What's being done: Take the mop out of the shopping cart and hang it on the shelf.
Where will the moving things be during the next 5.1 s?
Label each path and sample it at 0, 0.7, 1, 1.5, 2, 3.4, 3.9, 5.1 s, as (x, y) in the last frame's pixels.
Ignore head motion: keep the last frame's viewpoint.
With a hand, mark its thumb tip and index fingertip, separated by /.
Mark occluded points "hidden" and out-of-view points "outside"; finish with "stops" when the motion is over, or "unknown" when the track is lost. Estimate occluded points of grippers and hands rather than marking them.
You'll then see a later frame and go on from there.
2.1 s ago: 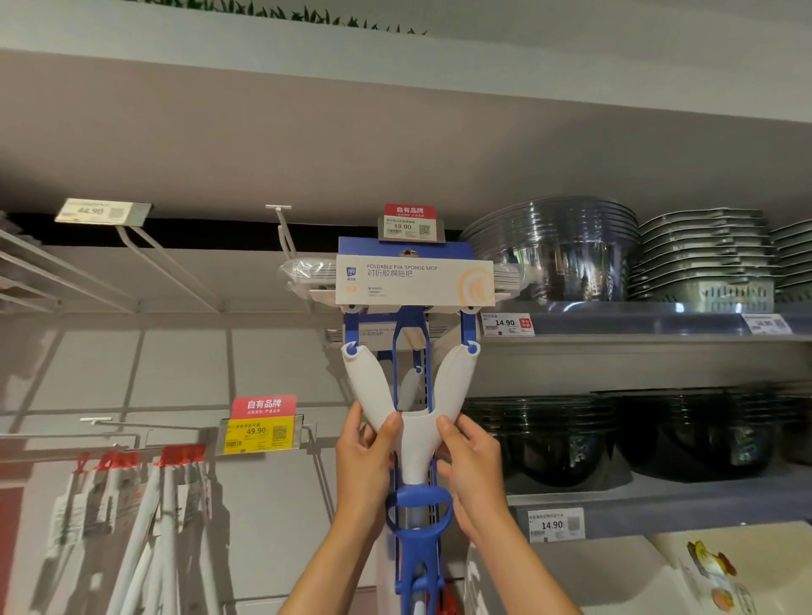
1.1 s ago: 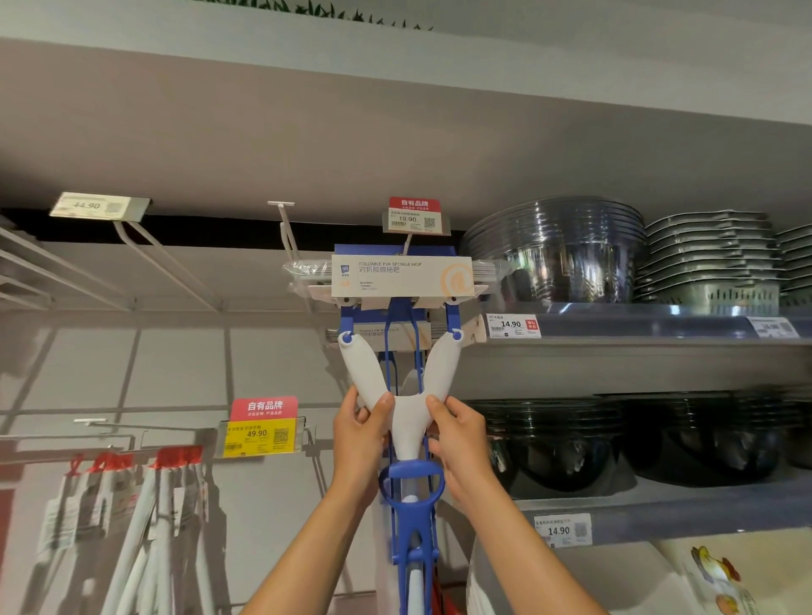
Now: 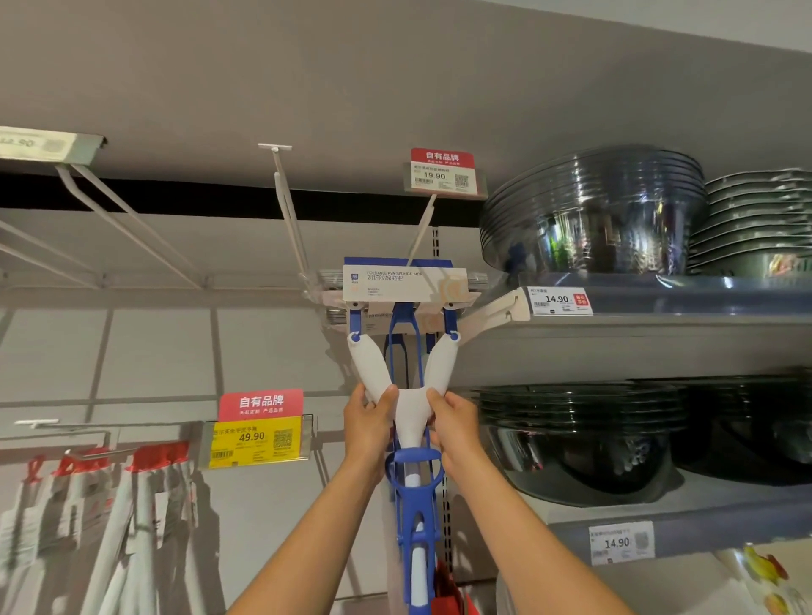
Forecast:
blue and white sponge mop: (412, 446) (404, 450) (402, 451) (405, 453) (403, 468) (403, 468) hidden hidden
left hand: (392, 387)/(385, 379) (388, 398)/(380, 387) (386, 399)/(377, 387) (378, 407)/(388, 406) (418, 488)/(403, 442) unknown
right hand: (430, 394)/(424, 395) (421, 402)/(417, 401) (418, 402)/(414, 399) (423, 406)/(418, 398) (452, 468)/(461, 431) unknown

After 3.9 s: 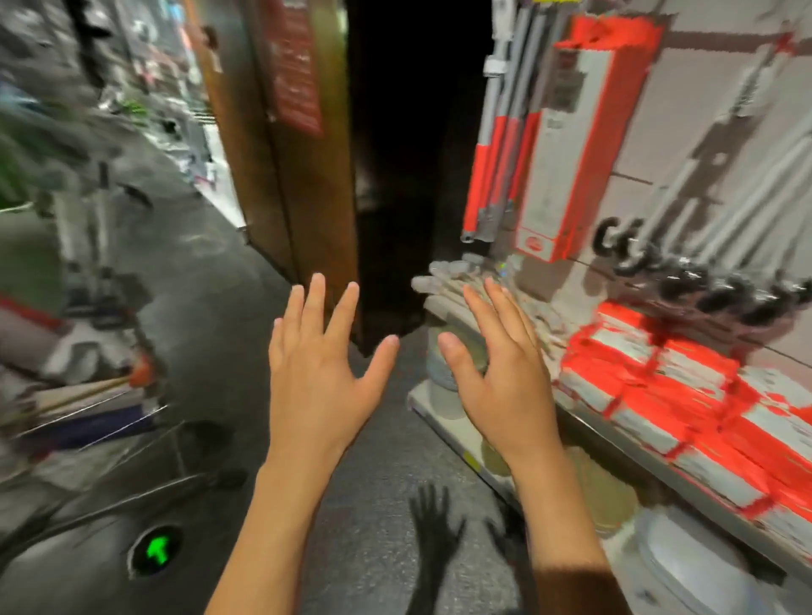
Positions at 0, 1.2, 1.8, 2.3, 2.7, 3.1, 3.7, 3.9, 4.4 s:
blue and white sponge mop: hidden (91, 303) (91, 303) (91, 303) (95, 301) (103, 313) (82, 299) (66, 273) (43, 227)
left hand: (389, 336)/(352, 281) outside outside (37, 266)/(33, 269) (66, 276)/(67, 281) (78, 291)/(89, 291) (56, 277)/(65, 277) (37, 248)/(48, 247) (4, 196)/(17, 204)
right hand: (445, 331)/(460, 281) outside outside (43, 250)/(66, 247) (85, 276)/(96, 277) (93, 292)/(95, 298) (74, 281)/(68, 276) (59, 258)/(53, 253) (34, 215)/(27, 225)

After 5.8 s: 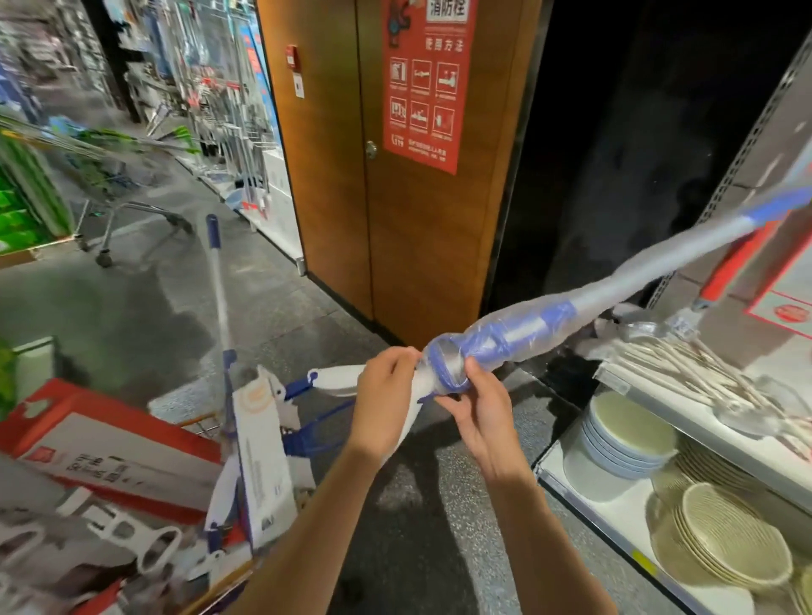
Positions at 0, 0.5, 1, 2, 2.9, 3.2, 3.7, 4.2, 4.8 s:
blue and white sponge mop: (463, 355) (575, 380) (670, 414) (758, 416) outside outside hidden hidden hidden
left hand: (412, 354)/(432, 364) (508, 386)/(514, 395) (598, 366)/(593, 361) (737, 334)/(743, 342) outside unknown
right hand: (465, 360)/(456, 351) (585, 383)/(579, 365) (693, 434)/(651, 417) (805, 401)/(761, 435) outside unknown

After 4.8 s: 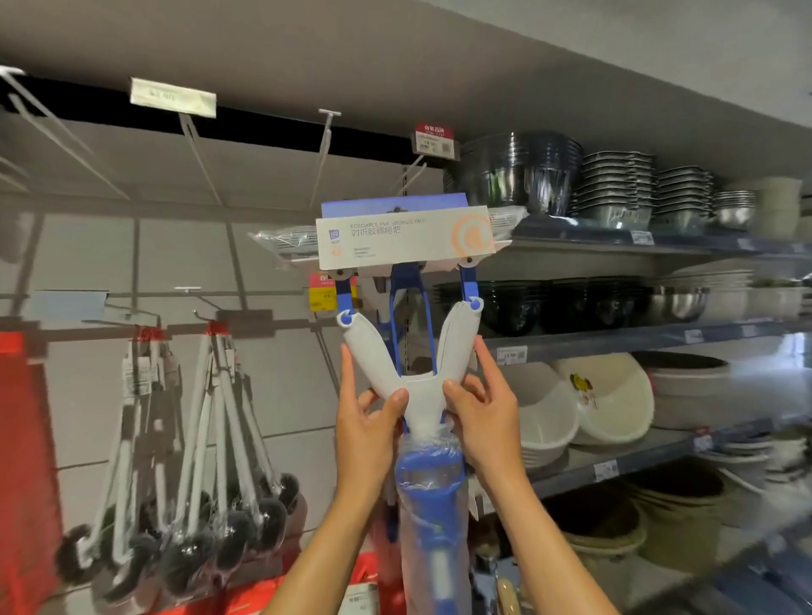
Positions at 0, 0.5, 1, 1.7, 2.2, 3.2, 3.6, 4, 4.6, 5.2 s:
blue and white sponge mop: (428, 450) (456, 415) (437, 362) (431, 321) (427, 328) (411, 328) (400, 328) (392, 329) (398, 331) (395, 341)
left hand: (406, 390)/(346, 341) (443, 368)/(404, 325) (428, 315)/(388, 272) (422, 275)/(386, 239) (417, 288)/(384, 255) (401, 285)/(370, 255) (391, 289)/(363, 261) (383, 293)/(358, 266) (386, 290)/(374, 282) (414, 347)/(402, 323)
right hand: (444, 383)/(477, 332) (472, 363)/(497, 319) (454, 312)/(476, 275) (447, 276)/(468, 247) (442, 288)/(463, 257) (425, 286)/(443, 259) (413, 289)/(430, 265) (405, 295)/(421, 269) (409, 290)/(420, 278) (434, 331)/(438, 310)

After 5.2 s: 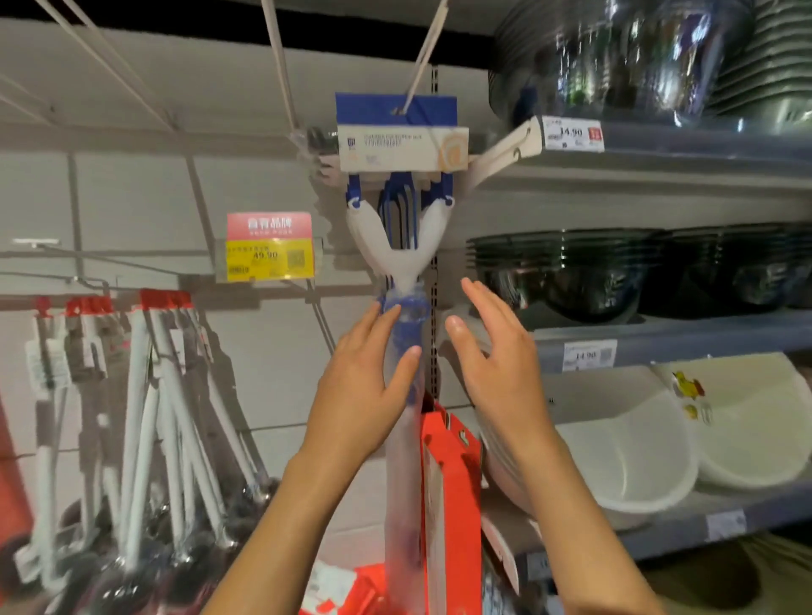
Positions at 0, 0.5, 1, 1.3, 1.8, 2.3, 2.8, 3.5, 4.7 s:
left hand: (414, 345)/(398, 300) (389, 573)/(345, 459) outside unknown
right hand: (452, 317)/(462, 279) (432, 542)/(439, 439) outside unknown

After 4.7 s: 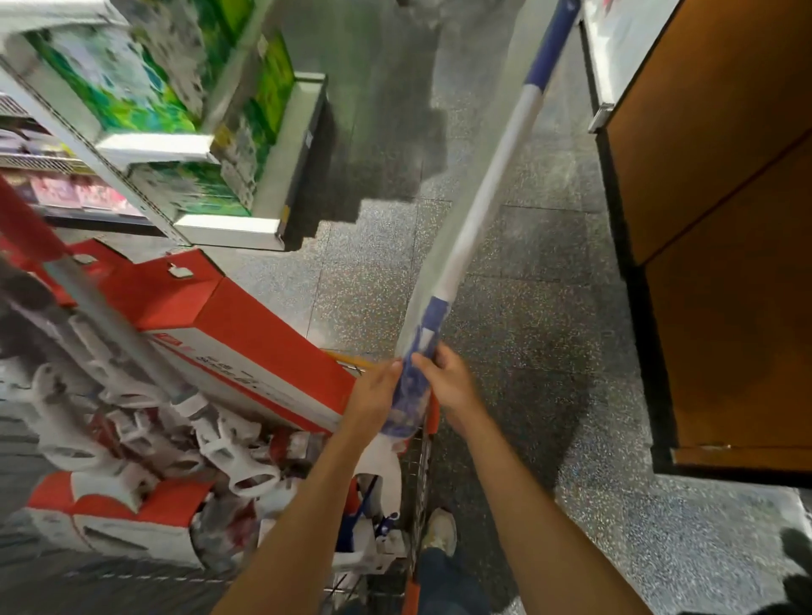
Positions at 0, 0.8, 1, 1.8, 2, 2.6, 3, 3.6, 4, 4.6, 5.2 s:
blue and white sponge mop: (411, 387) (389, 421) (378, 419) (437, 527) outside outside hidden hidden hidden hidden hidden
left hand: (396, 365)/(412, 371) (377, 414)/(383, 428) (370, 407)/(376, 426) (461, 389)/(476, 474) (576, 508)/(568, 569) outside unknown
right hand: (414, 362)/(411, 348) (402, 362)/(392, 374) (394, 349)/(385, 362) (416, 521)/(411, 492) (474, 580)/(461, 560) outside unknown

